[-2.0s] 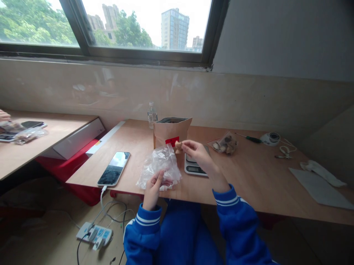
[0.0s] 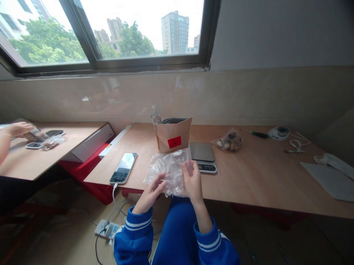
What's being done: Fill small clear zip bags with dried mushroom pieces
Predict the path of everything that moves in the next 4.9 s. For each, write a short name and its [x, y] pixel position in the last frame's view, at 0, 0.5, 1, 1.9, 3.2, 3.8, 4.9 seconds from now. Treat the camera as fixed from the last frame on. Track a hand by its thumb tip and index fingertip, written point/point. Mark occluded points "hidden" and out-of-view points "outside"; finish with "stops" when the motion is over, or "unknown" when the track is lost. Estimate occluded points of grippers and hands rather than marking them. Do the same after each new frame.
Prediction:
empty clear zip bag: [172, 173] [174, 172] [166, 167] [166, 167] hidden hidden hidden
zip bag of pale mushroom pieces: [231, 141] [231, 141] [232, 140] [247, 152] [184, 165] [191, 173] [210, 170]
left hand: [168, 181]/[170, 174] [164, 156]/[165, 162] [164, 162]/[159, 152] [181, 167]/[183, 162] [189, 166]/[195, 173] [200, 173]/[197, 183] [190, 169]/[195, 170]
right hand: [182, 163]/[184, 166] [179, 172]/[179, 169] [221, 150]/[219, 144] [261, 140]/[258, 140] [194, 173]/[191, 170] [201, 173]/[200, 178] [233, 164]/[230, 167]

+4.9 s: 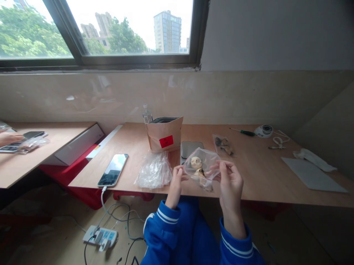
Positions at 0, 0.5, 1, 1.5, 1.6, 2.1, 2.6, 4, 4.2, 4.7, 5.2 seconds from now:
zip bag of pale mushroom pieces: [199, 168] [185, 170] [191, 176] [192, 180] [191, 182] [164, 175] [163, 166] [163, 159] stops
handful of pale mushroom slices: hidden hidden hidden hidden [187, 175] [171, 118] hidden hidden hidden hidden hidden
pale and dark mushroom pieces: hidden hidden hidden hidden hidden hidden hidden [171, 146] [169, 134] [167, 116] [159, 120]
left hand: [180, 168]/[186, 169] [171, 168]/[176, 161] [178, 170]/[181, 161] [181, 170]/[189, 167] [185, 173]/[189, 172] [162, 169]/[166, 168] [159, 166]/[163, 165] [164, 167]/[162, 161] stops
right hand: [221, 161]/[218, 164] [200, 166]/[199, 163] [182, 177]/[181, 163] [185, 174]/[185, 162] [183, 177]/[181, 164] [169, 124]/[166, 112] [159, 122]/[156, 123] [169, 155]/[165, 150] [165, 136]/[164, 131] [164, 120]/[161, 114] [156, 122]/[153, 117]

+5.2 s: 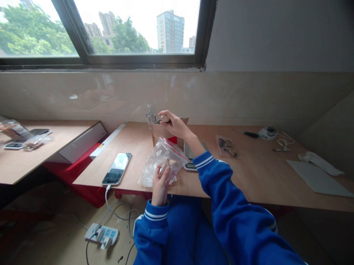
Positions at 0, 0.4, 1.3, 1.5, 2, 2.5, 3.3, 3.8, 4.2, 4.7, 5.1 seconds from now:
zip bag of pale mushroom pieces: [169, 159] [168, 160] [166, 158] [166, 156] [169, 156] [162, 165] [162, 169] stops
zip bag of dark mushroom pieces: [227, 146] [227, 146] [227, 146] [227, 146] [227, 146] [227, 146] [227, 146] [227, 146] [226, 145] [227, 155] [201, 168]
brown paper pouch with red label: [165, 132] [164, 132] [173, 135] [173, 135] [173, 135] [169, 141] [168, 134] [168, 133] [171, 133] stops
small pale mushroom piece: [172, 163] [171, 163] [171, 161] [172, 158] [174, 149] hidden hidden hidden hidden hidden hidden
left hand: [169, 167]/[164, 162] [168, 168]/[163, 162] [170, 167]/[168, 159] [169, 167]/[168, 162] [170, 164]/[169, 165] [153, 168]/[153, 165] [164, 165]/[163, 157] [168, 166]/[165, 157] [168, 165]/[165, 156] [191, 157]/[194, 158] unknown
right hand: [161, 122]/[158, 116] [163, 123]/[159, 119] [174, 147]/[170, 149] [172, 156]/[169, 155] [176, 150]/[172, 147] [178, 130]/[172, 131] [169, 116]/[166, 117] [177, 130]/[185, 115] [218, 149]/[222, 146] [234, 155]/[228, 152] [198, 184]/[190, 176]

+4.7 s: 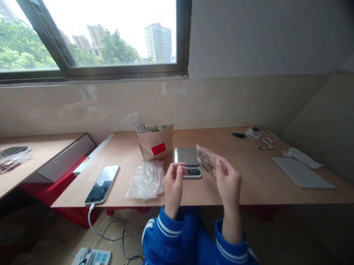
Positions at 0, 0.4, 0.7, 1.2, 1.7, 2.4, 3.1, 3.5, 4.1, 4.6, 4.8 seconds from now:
zip bag of dark mushroom pieces: [210, 161] [180, 180] [173, 177] [175, 174] [176, 175] [187, 178] [188, 185] [178, 178] [170, 178] [159, 174] [153, 171]
handful of dark mushroom pieces: hidden hidden hidden hidden hidden hidden hidden hidden [173, 173] [163, 166] [155, 146]
right hand: [218, 160]/[213, 157] [182, 195]/[174, 188] [180, 190]/[175, 182] [181, 184]/[181, 178] [184, 183]/[181, 183] [203, 172]/[201, 175] [207, 170]/[205, 171] [182, 188]/[181, 172] [173, 176]/[165, 166] [161, 163]/[157, 167] [156, 144]/[152, 144]

